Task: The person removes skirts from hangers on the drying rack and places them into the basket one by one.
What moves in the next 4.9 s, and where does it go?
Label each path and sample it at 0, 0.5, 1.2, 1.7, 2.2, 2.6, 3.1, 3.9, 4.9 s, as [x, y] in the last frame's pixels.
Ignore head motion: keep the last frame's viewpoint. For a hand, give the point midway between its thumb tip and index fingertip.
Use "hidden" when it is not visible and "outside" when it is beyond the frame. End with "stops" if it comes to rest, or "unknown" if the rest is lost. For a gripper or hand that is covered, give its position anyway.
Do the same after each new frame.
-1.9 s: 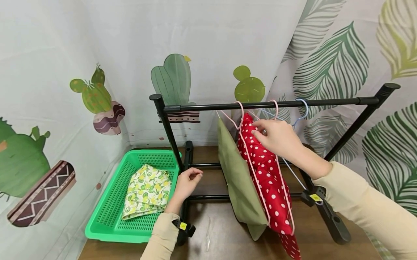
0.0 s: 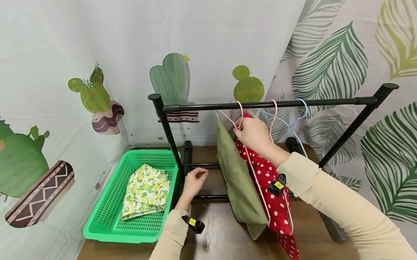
olive green skirt: [239, 181] [238, 179] [237, 177] [235, 175] [234, 174] [234, 174] [233, 174] [229, 174] [224, 175]
pink wire hanger: [246, 149] [248, 149] [250, 146] [247, 146] [247, 144] [249, 144] [252, 145] [256, 146] [255, 148]
left hand: [209, 173] [210, 174] [213, 175] [213, 173] [217, 172] [219, 174] [215, 175] [205, 172] [198, 163]
right hand: [237, 128] [238, 126] [237, 120] [232, 119] [230, 119] [232, 116] [235, 118] [242, 118] [243, 121]

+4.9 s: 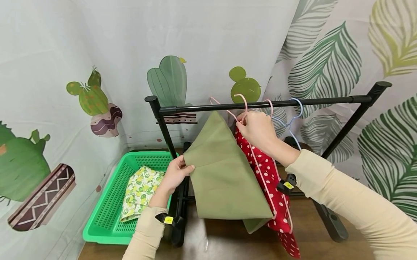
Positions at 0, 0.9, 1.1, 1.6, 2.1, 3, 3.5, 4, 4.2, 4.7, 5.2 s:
olive green skirt: [223, 176] [219, 172] [217, 171] [213, 168] [206, 164] [197, 159] [192, 156] [187, 154] [184, 154] [163, 158] [141, 167]
left hand: [196, 164] [192, 153] [191, 152] [184, 148] [172, 145] [146, 142] [135, 138] [125, 137] [119, 136] [110, 132] [81, 126]

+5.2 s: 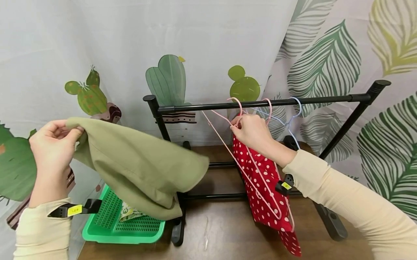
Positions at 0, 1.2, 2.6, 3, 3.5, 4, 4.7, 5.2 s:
olive green skirt: [140, 166] [111, 160] [135, 181] [140, 183] [142, 184] [142, 185] [143, 190] [147, 194]
pink wire hanger: [245, 153] [249, 147] [261, 142] [268, 140] [277, 139] [285, 138] [297, 136] [307, 131]
left hand: [80, 126] [58, 122] [113, 168] [129, 188] [142, 209] [148, 216] [138, 219] [139, 221]
right hand: [233, 126] [232, 119] [249, 120] [256, 122] [269, 124] [286, 123] [312, 125] [329, 123]

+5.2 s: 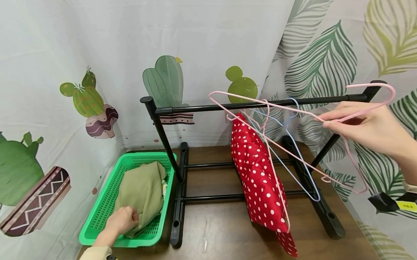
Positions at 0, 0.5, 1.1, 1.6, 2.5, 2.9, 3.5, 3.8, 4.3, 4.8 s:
pink wire hanger: [305, 131] [316, 128] [326, 124] [334, 122] [350, 133] [351, 142] [350, 154] [349, 158] [347, 161] [345, 163]
left hand: [137, 224] [141, 219] [147, 202] [148, 190] [155, 180] [161, 175] stops
right hand: [327, 123] [343, 118] [357, 117] [370, 122] [395, 141] [393, 149] [391, 159] [387, 163] [384, 169] [379, 169]

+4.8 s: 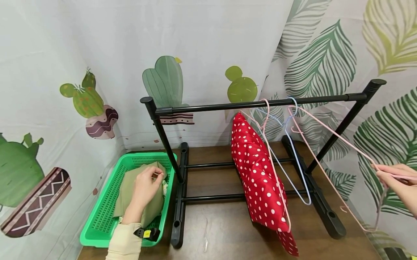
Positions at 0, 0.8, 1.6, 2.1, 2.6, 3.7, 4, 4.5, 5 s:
pink wire hanger: [345, 162] [339, 158] [323, 151] [316, 145] [310, 141] [303, 142] [304, 142] [307, 144] [302, 126]
left hand: [164, 174] [165, 174] [167, 173] [169, 172] [170, 172] [181, 170] [182, 169] [184, 171] [187, 171]
right hand: [379, 167] [355, 150] [332, 137] [324, 128] [313, 124] [304, 131] [302, 130] [308, 125] [310, 128]

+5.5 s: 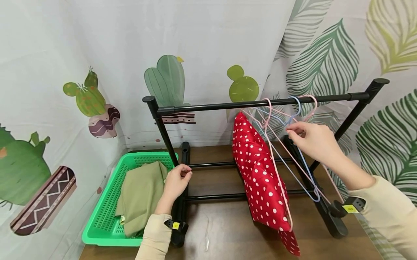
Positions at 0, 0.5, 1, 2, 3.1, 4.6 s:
red polka-dot skirt: [261, 180] [261, 180] [261, 180] [261, 179] [263, 178] [253, 177]
left hand: [192, 172] [195, 172] [199, 173] [204, 174] [212, 174] [225, 174]
right hand: [290, 131] [273, 130] [266, 130] [263, 128] [262, 125] [250, 124]

